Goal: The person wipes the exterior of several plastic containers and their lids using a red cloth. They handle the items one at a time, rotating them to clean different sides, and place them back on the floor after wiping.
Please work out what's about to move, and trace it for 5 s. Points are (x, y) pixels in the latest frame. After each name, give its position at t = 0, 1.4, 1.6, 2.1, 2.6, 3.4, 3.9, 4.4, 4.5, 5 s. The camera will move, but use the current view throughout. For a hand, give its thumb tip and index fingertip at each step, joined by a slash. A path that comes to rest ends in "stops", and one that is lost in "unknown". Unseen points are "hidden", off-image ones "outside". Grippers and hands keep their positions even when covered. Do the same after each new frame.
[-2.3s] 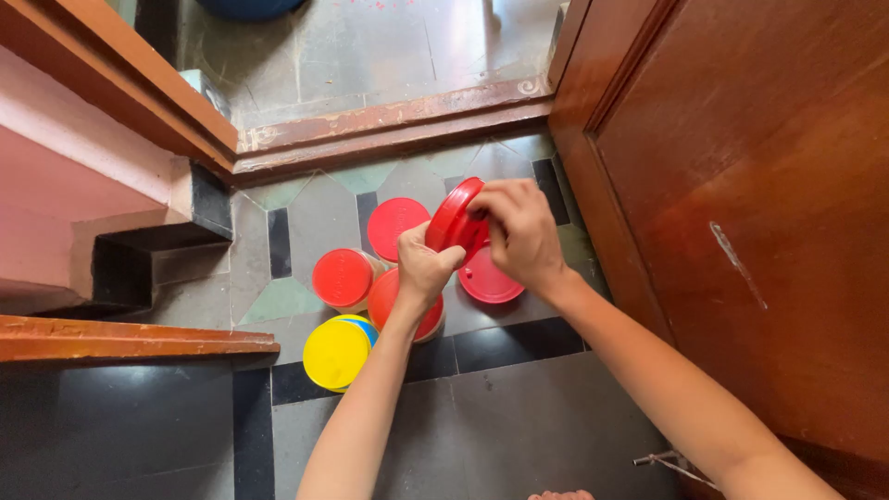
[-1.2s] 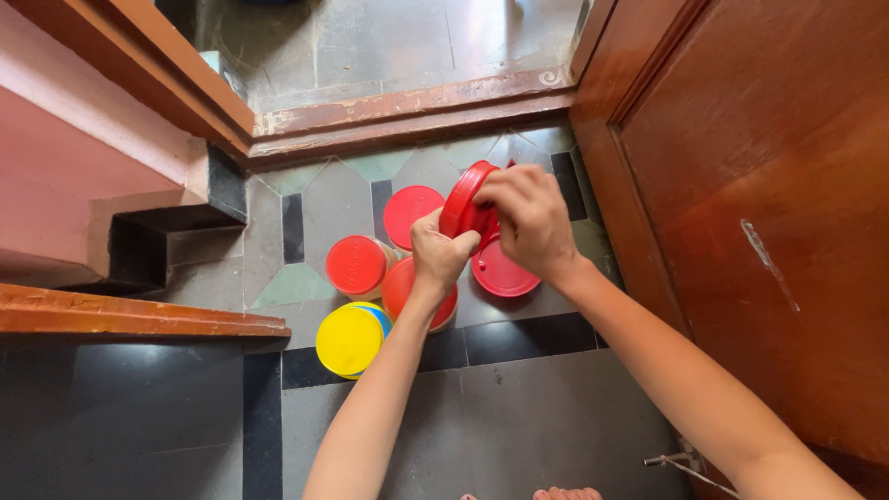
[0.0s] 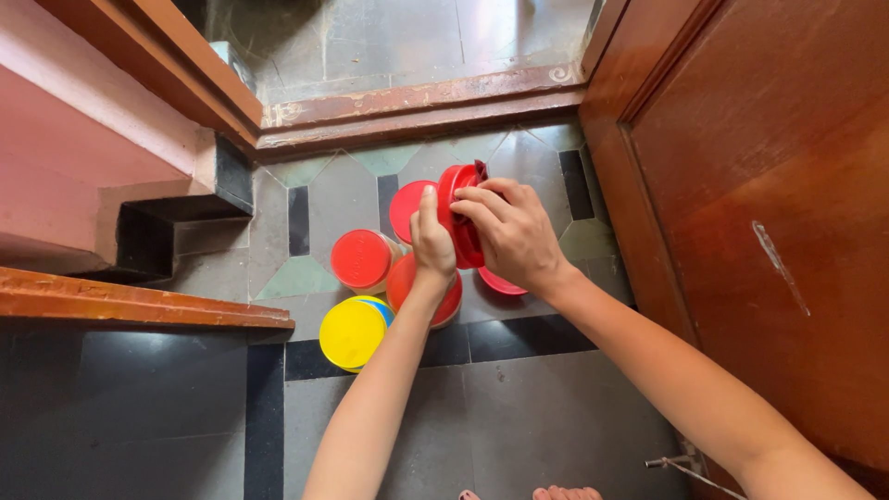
dark red cloth: (481, 175) (478, 201) (482, 221) (478, 211) (479, 220) (481, 234) (487, 219) (495, 209) (494, 206) (498, 220)
right hand: (474, 227)/(458, 208) (480, 245)/(458, 221) (481, 259)/(464, 240) (474, 243)/(469, 231) (474, 226)/(469, 216) (483, 219)/(481, 207) (477, 210)/(474, 200) (484, 203)/(483, 193) stops

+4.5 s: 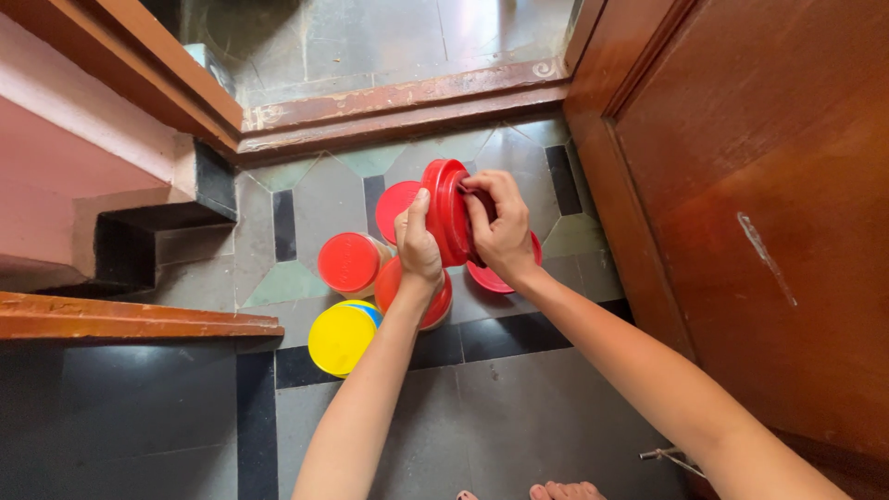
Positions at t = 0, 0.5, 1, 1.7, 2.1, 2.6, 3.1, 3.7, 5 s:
red plastic lid: (447, 211) (448, 209) (447, 209) (455, 215) (454, 218) (452, 235) (375, 283) (336, 282) (328, 324)
dark red cloth: (481, 208) (485, 222) (478, 247) (483, 219) (481, 220) (439, 206) (402, 286) (380, 252) hidden
left hand: (420, 195)/(447, 205) (418, 195)/(443, 203) (424, 197)/(449, 214) (436, 196)/(458, 221) (437, 197)/(458, 220) (418, 195)/(460, 193) (321, 258)/(360, 272) (304, 293)/(308, 296) (289, 313)/(337, 309)
right hand: (473, 201)/(471, 190) (476, 202)/(471, 194) (467, 215)/(466, 203) (478, 203)/(476, 195) (474, 208)/(472, 201) (447, 207)/(441, 187) (382, 231)/(397, 255) (357, 202)/(367, 221) (286, 297)/(298, 299)

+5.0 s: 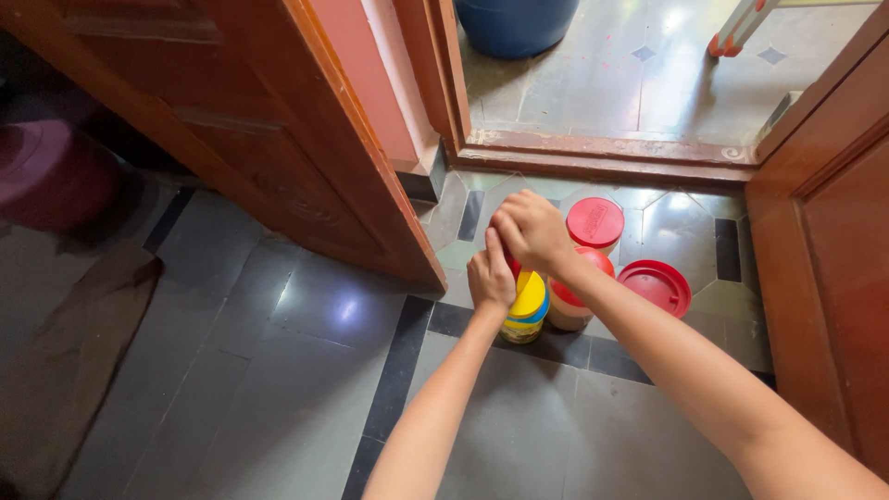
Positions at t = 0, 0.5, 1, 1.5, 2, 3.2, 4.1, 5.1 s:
red plastic lid: (510, 256) (507, 268) (503, 254) (520, 280) (535, 227) (541, 209) (552, 212) (535, 179)
dark red cloth: hidden (505, 210) (505, 202) (513, 221) (529, 191) (520, 198) (522, 202) (530, 239)
left hand: (494, 231)/(514, 252) (482, 232)/(506, 227) (475, 212)/(494, 216) (499, 202)/(500, 210) (518, 225)/(515, 181) (576, 219)/(537, 189) (579, 235)/(524, 201) (491, 201)/(552, 198)
right hand: (505, 213)/(505, 222) (508, 219)/(506, 197) (515, 191)/(504, 179) (533, 180)/(522, 180) (540, 220)/(527, 201) (552, 252)/(559, 226) (541, 259)/(552, 226) (539, 235)/(532, 200)

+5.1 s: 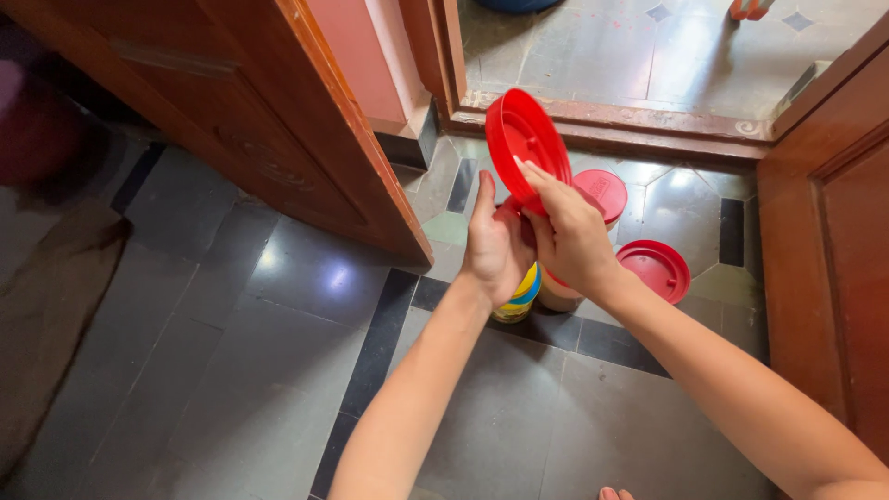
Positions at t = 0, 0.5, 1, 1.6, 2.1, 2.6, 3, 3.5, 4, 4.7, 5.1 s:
red plastic lid: (528, 149) (530, 164) (553, 188) (548, 220) (551, 186) (555, 190) (560, 183) (541, 211) (550, 233) (569, 234) (563, 219)
dark red cloth: (520, 217) (491, 196) (515, 148) (556, 197) (555, 184) (555, 182) (565, 180) (579, 199) (583, 204) (536, 189) (589, 205)
left hand: (478, 172)/(546, 171) (492, 182)/(490, 155) (550, 188)/(526, 162) (567, 229)/(545, 189) (554, 201)/(539, 161) (554, 207)/(546, 166) (564, 211)/(562, 170) (576, 229)/(579, 197) (580, 231)/(585, 200) (538, 190)/(539, 184) (620, 245)/(594, 197)
right hand: (529, 213)/(523, 173) (528, 225)/(530, 179) (539, 235)/(543, 206) (530, 246)/(533, 205) (547, 222)/(546, 190) (557, 212)/(552, 182) (572, 198)/(568, 168) (583, 228)/(575, 196) (592, 244)/(582, 212) (593, 261)/(591, 228) (577, 257)/(579, 225)

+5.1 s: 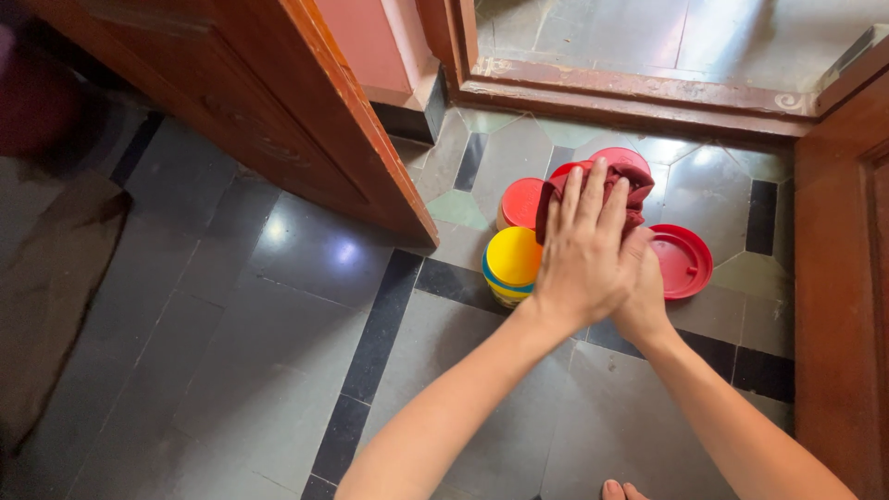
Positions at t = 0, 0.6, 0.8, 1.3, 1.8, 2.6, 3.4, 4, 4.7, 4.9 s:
red plastic lid: (581, 206) (596, 201) (599, 221) (581, 207) (588, 179) (554, 164) (577, 200) (552, 191) (555, 200) (542, 215)
dark red cloth: (611, 192) (611, 190) (579, 171) (552, 162) (572, 266) (581, 252) (571, 227) (555, 257) (554, 250) (559, 265)
left hand: (644, 236)/(617, 183) (684, 225)/(586, 169) (638, 174)/(564, 178) (613, 186)/(554, 197) (539, 168)/(601, 208) (533, 188)/(541, 183) (552, 190)/(544, 165) (522, 189)/(512, 167) (526, 195)/(516, 185) (522, 189)/(525, 189)
right hand: (595, 248)/(598, 213) (589, 260)/(605, 233) (587, 268)/(595, 233) (585, 270)/(590, 250) (594, 240)/(593, 205) (597, 232)/(607, 194) (578, 225)/(561, 207) (556, 261)/(556, 240) (543, 266)/(563, 252) (548, 288)/(556, 272)

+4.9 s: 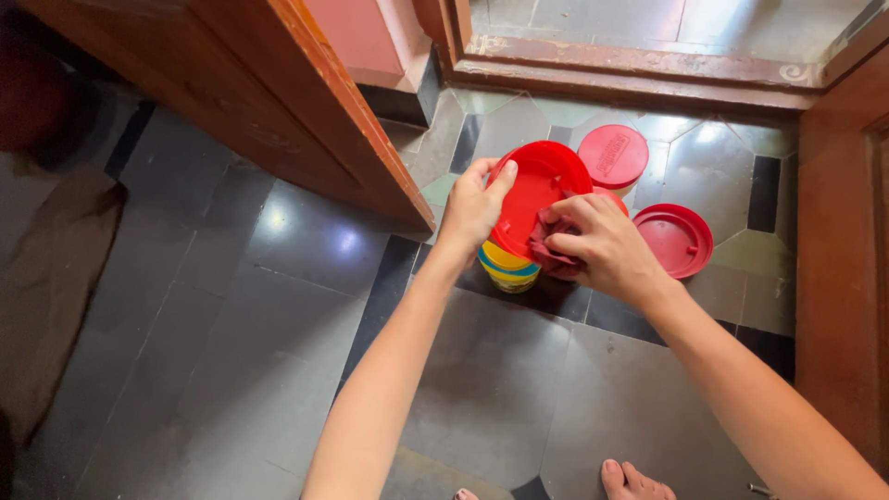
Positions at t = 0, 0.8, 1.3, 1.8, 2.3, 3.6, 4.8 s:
red plastic lid: (538, 196) (542, 184) (562, 189) (569, 206) (559, 204) (579, 220) (591, 211)
dark red cloth: (554, 247) (549, 239) (632, 179) (591, 170) (593, 184) (601, 198) (659, 189)
left hand: (516, 170)/(519, 170) (519, 181)/(518, 178) (502, 172)/(525, 177) (535, 164)/(566, 191) (520, 173)/(554, 195) (551, 166)/(565, 204) (544, 172)/(537, 221)
right hand: (544, 271)/(551, 254) (543, 255)/(552, 236) (614, 180)/(595, 166) (582, 186)/(587, 150) (583, 185)/(592, 133) (618, 169)/(602, 194) (674, 145)/(663, 162)

